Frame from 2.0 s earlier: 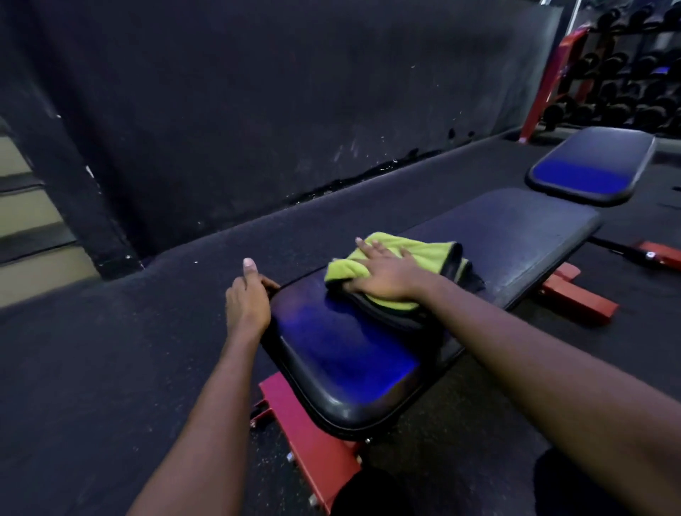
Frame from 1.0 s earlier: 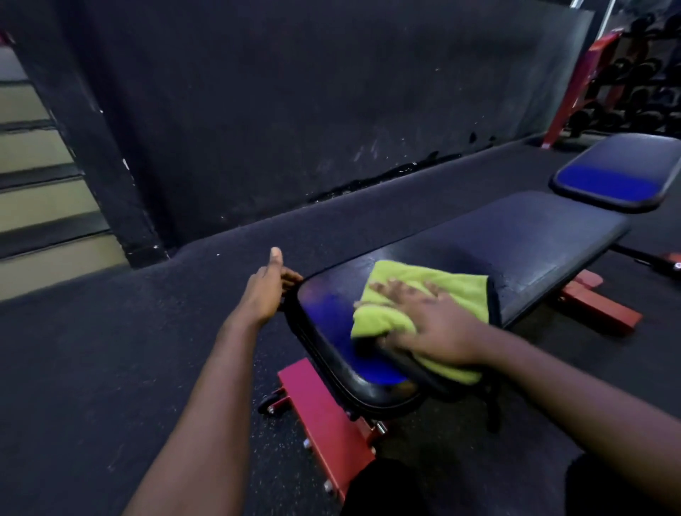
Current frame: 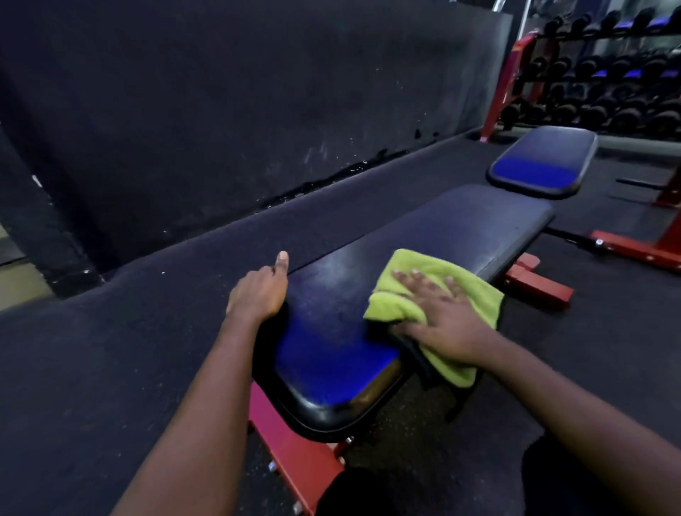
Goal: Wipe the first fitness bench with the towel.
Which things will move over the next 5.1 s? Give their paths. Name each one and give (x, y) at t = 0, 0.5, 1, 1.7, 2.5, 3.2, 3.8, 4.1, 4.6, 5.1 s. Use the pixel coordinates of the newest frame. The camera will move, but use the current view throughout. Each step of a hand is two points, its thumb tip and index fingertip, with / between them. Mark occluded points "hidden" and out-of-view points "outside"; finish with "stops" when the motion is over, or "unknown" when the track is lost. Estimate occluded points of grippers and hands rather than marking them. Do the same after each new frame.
yellow-green towel with black trim: (438, 313) (408, 280) (379, 264) (409, 262) (383, 242) (339, 269) (342, 294) (456, 280) (479, 276) (453, 264)
left hand: (281, 254)/(272, 276) (277, 252)/(271, 274) (275, 248)/(276, 270) (271, 246)/(281, 273) (270, 245)/(278, 272) (241, 272)/(269, 286) (237, 275)/(267, 287) (247, 273)/(266, 284) (323, 242)/(310, 255) (326, 241)/(309, 254)
right hand: (390, 325)/(384, 283) (359, 301)/(351, 265) (340, 287)/(328, 257) (370, 278)/(369, 239) (332, 253)/(341, 234) (288, 289)/(288, 257) (288, 314)/(288, 279) (409, 276)/(424, 249) (437, 271)/(444, 244) (412, 276)/(398, 247)

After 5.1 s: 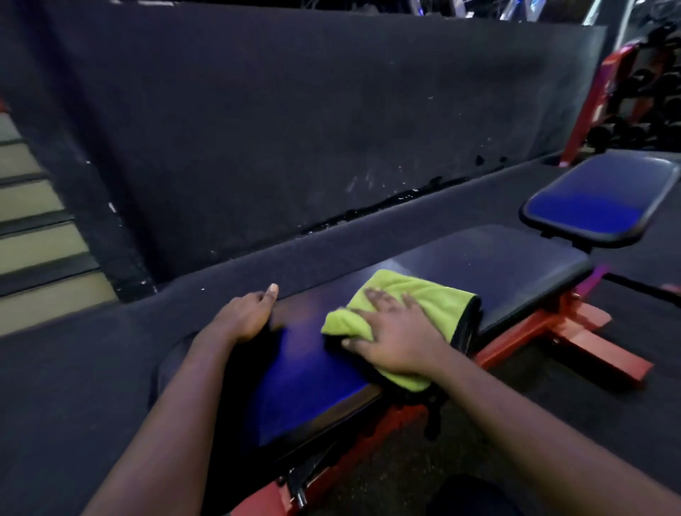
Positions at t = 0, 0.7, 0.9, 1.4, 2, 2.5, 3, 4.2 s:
yellow-green towel with black trim: (406, 326) (392, 298) (389, 288) (398, 274) (415, 265) (433, 288) (449, 298) (450, 301)
left hand: (272, 285)/(266, 295) (274, 279)/(263, 290) (272, 279)/(263, 289) (322, 259)/(312, 277) (330, 269)/(316, 280) stops
right hand: (348, 335)/(349, 299) (335, 316)/(336, 284) (333, 302)/(335, 274) (346, 284)/(358, 260) (362, 267)/(377, 248) (377, 289)/(390, 266) (386, 328)/(405, 280) (393, 298)/(402, 266)

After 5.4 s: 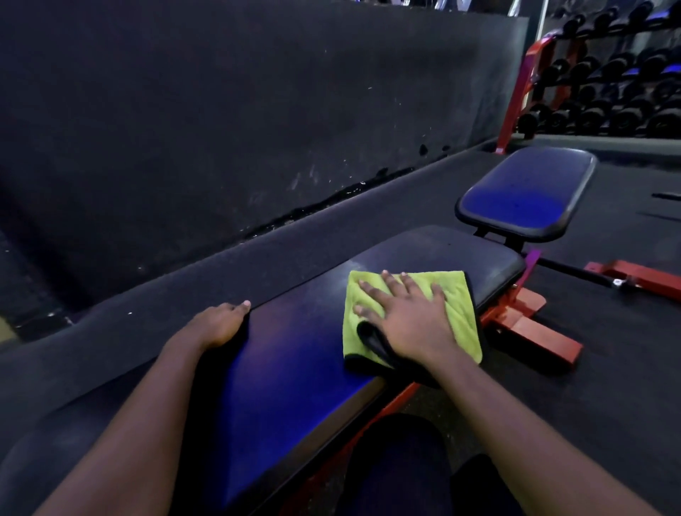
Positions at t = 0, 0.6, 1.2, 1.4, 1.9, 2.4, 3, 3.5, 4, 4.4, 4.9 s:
yellow-green towel with black trim: (411, 317) (409, 314) (400, 288) (392, 295) (381, 270) (384, 264) (390, 256) (347, 276) (380, 256) (393, 252) (432, 274)
left hand: (246, 301)/(233, 308) (319, 249)/(312, 275) (320, 258)/(313, 269) (320, 256)/(315, 270) (321, 253)/(317, 270) (320, 255)/(315, 269) (309, 269)/(315, 282) (278, 284)/(284, 299) (294, 276)/(297, 297) (325, 259)/(323, 266) (325, 261)/(320, 267)
right hand: (356, 304)/(361, 276) (346, 316)/(359, 275) (348, 279)/(354, 256) (340, 291)/(344, 265) (333, 262)/(339, 246) (339, 254)/(348, 243) (352, 249)/(359, 239) (309, 276)/(309, 263) (345, 247)/(351, 240) (359, 241)/(367, 232) (397, 257)/(408, 244)

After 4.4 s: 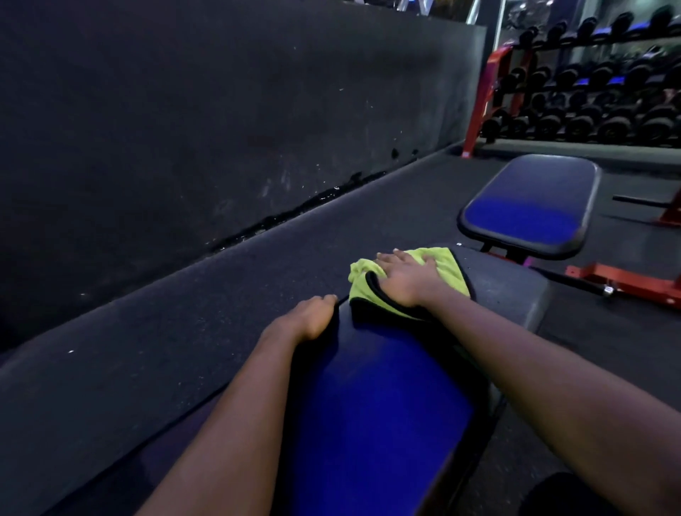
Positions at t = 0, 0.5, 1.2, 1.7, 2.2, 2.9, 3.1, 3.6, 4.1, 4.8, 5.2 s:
yellow-green towel with black trim: (410, 282) (466, 312) (501, 331) (505, 313) (518, 291) (514, 284) (493, 266) (479, 259) (471, 258) (457, 254) (462, 274)
left hand: (329, 294)/(323, 300) (332, 298)/(321, 303) (329, 299)/(320, 305) (374, 261)/(355, 270) (373, 266)/(358, 275) (373, 265)/(359, 274) (375, 265)/(362, 276) (372, 268)/(359, 277) stops
right hand: (371, 271)/(375, 257) (425, 294)/(430, 273) (451, 311)/(468, 287) (468, 280)/(478, 258) (494, 259)/(505, 256) (500, 241)/(502, 257) (476, 237)/(480, 246) (462, 234)/(462, 241) (451, 237)/(446, 236) (440, 236)/(437, 237) (443, 274)/(424, 257)

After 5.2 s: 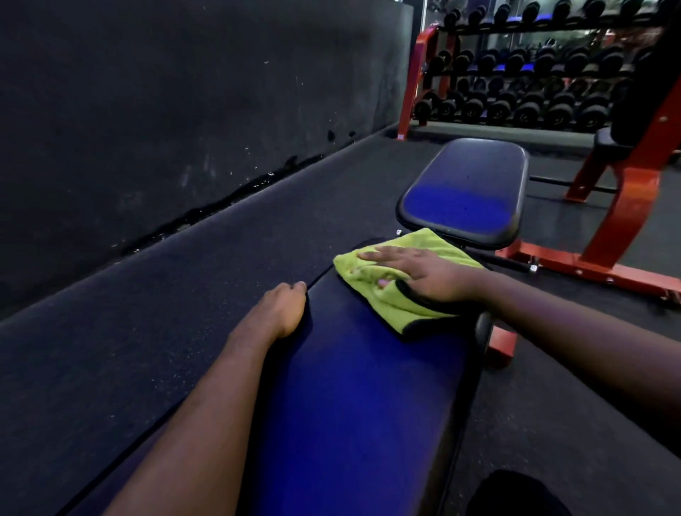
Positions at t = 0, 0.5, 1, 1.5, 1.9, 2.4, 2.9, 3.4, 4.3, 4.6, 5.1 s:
yellow-green towel with black trim: (404, 279) (396, 268) (455, 277) (459, 322) (421, 297) (438, 286) (454, 332) (412, 370) (458, 318) (381, 294) (427, 340)
left hand: (298, 281)/(286, 288) (297, 281)/(285, 289) (296, 283)/(290, 294) (295, 284)/(286, 291) (296, 284)/(288, 293) (295, 285)/(287, 293) (295, 289)/(284, 290) (252, 324)/(240, 334) (247, 326)/(233, 331) (232, 333)/(216, 338) (198, 365)/(183, 372)
right hand: (383, 281)/(362, 262) (359, 266)/(350, 248) (430, 247)/(429, 244) (432, 305)/(419, 278) (376, 294)/(363, 273) (394, 265)/(393, 250) (432, 309)/(419, 276) (360, 369)/(339, 329) (430, 287)/(424, 264) (322, 294)/(316, 271) (387, 316)/(374, 283)

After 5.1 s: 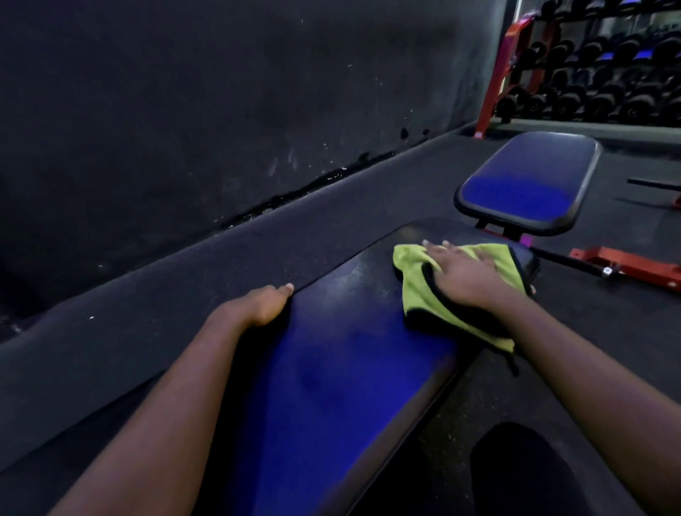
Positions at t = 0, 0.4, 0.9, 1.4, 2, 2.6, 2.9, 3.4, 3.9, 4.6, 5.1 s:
yellow-green towel with black trim: (460, 290) (398, 313) (386, 268) (379, 274) (474, 264) (480, 303) (483, 298) (489, 294) (492, 284) (505, 271) (507, 255)
left hand: (287, 284)/(274, 293) (281, 288)/(268, 296) (280, 288)/(258, 294) (232, 321)/(207, 331) (231, 321)/(211, 331) (346, 254)/(331, 259) (342, 256)/(331, 259) (341, 255)/(332, 261) (342, 256)/(331, 263) (344, 255)/(336, 258) (363, 240)/(348, 247)
right hand: (428, 266)/(421, 243) (346, 321)/(327, 297) (339, 270)/(327, 255) (330, 278)/(321, 268) (449, 241)/(450, 231) (463, 276)/(472, 254) (460, 279)/(511, 265) (504, 274)/(538, 262) (491, 274)/(508, 254) (517, 246)/(522, 238) (505, 231)/(501, 230)

